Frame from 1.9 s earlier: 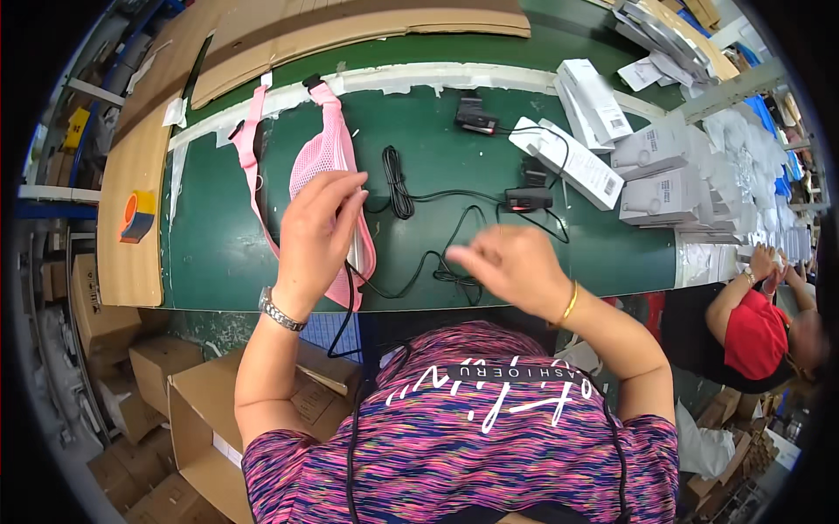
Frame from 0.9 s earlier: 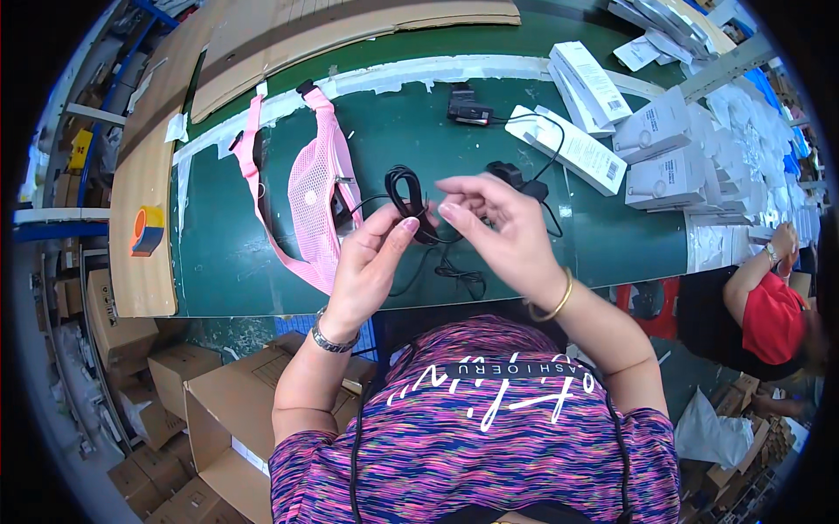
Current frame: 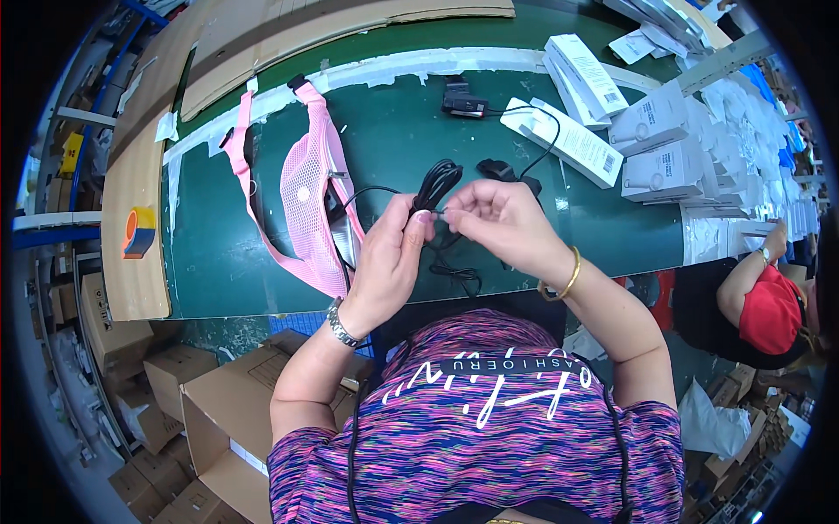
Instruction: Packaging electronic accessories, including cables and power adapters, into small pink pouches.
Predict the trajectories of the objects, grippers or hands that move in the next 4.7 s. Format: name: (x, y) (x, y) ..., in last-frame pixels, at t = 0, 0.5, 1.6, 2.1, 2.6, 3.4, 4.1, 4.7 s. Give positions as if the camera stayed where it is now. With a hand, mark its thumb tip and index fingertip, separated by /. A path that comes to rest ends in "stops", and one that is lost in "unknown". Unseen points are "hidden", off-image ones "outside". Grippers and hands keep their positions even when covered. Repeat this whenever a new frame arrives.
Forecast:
black bundled cable: (431, 194) (414, 187) (363, 176) (369, 144) (390, 146) (365, 163) (358, 142) (421, 176)
left hand: (422, 213)/(425, 213) (415, 201)/(426, 208) (356, 188)/(371, 190) (373, 158)/(379, 155) (399, 152)/(405, 145) (372, 166)/(384, 163) (323, 156)/(338, 147) (417, 187)/(423, 190)
right hand: (448, 218)/(444, 222) (456, 225)/(457, 221) (577, 133)/(580, 138) (530, 154)/(530, 148) (451, 167)/(444, 163) (540, 118)/(549, 105) (617, 173)/(630, 168) (506, 156)/(497, 150)

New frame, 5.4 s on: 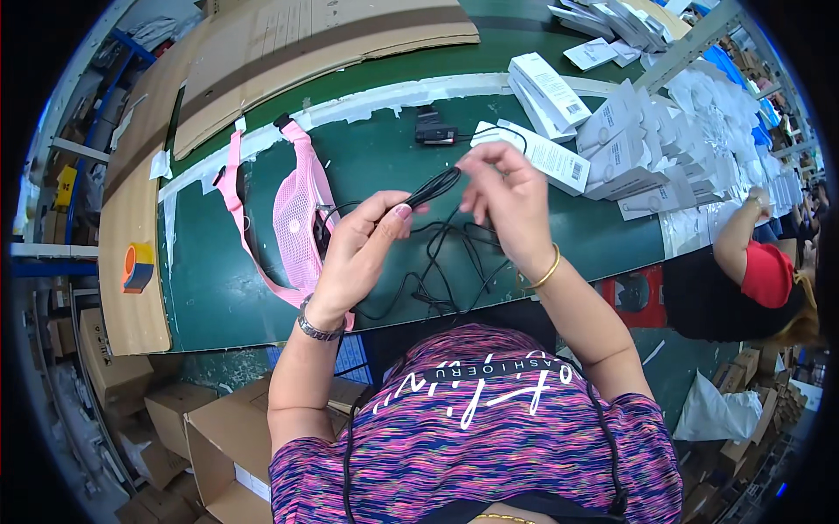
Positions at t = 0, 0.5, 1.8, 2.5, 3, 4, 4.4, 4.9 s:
black bundled cable: (425, 194) (427, 183) (409, 219) (421, 215) (414, 232) (440, 237) (435, 223) (441, 207)
left hand: (409, 217)/(415, 190) (414, 198)/(424, 194) (419, 219)/(428, 213) (417, 217)/(416, 206) (417, 237)/(423, 230) (436, 237)/(441, 228) (442, 240)/(445, 225) (436, 211)/(440, 201)
right hand: (462, 170)/(457, 168) (447, 220)/(444, 207) (453, 227)/(437, 220) (430, 211)/(429, 197) (454, 228)/(418, 219) (452, 227)/(428, 229) (452, 218)/(436, 215) (452, 202)/(450, 194)

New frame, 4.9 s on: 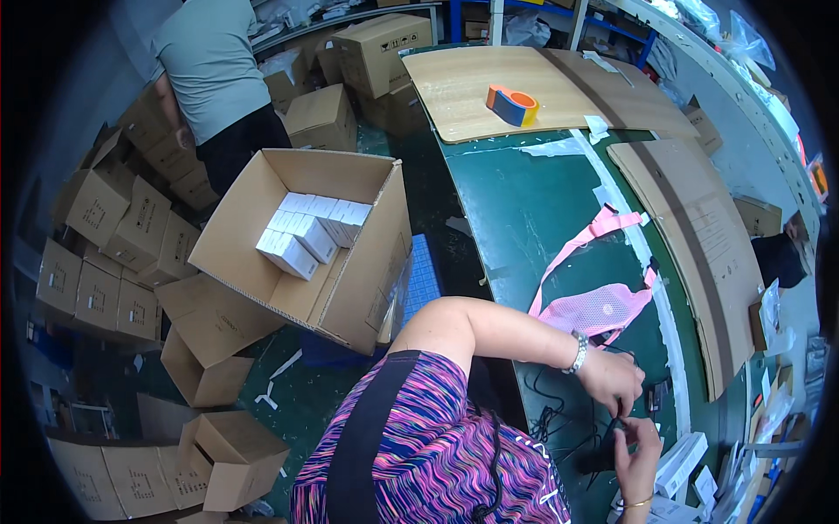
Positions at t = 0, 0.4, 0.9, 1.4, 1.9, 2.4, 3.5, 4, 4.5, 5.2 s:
black bundled cable: (615, 422) (605, 426) (612, 407) hidden hidden hidden hidden hidden hidden (597, 431)
left hand: (610, 418)/(615, 418) (594, 429)/(603, 428) (598, 391)/(604, 389) (590, 497)/(599, 489) (610, 352)/(628, 354) (613, 330)/(620, 319) (612, 349)/(625, 334) (621, 359)/(638, 361) (618, 336)/(633, 341) (602, 406)/(606, 404)
right hand: (622, 430)/(627, 427) (609, 440)/(611, 433) (605, 432)/(624, 425) outside unknown

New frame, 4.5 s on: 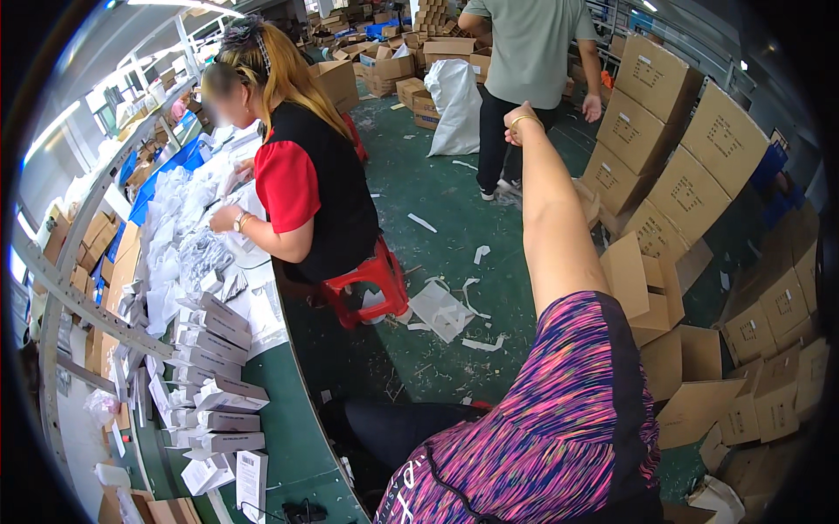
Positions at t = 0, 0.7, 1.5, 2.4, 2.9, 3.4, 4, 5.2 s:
right hand: (512, 116)/(523, 108) outside outside outside outside outside outside outside

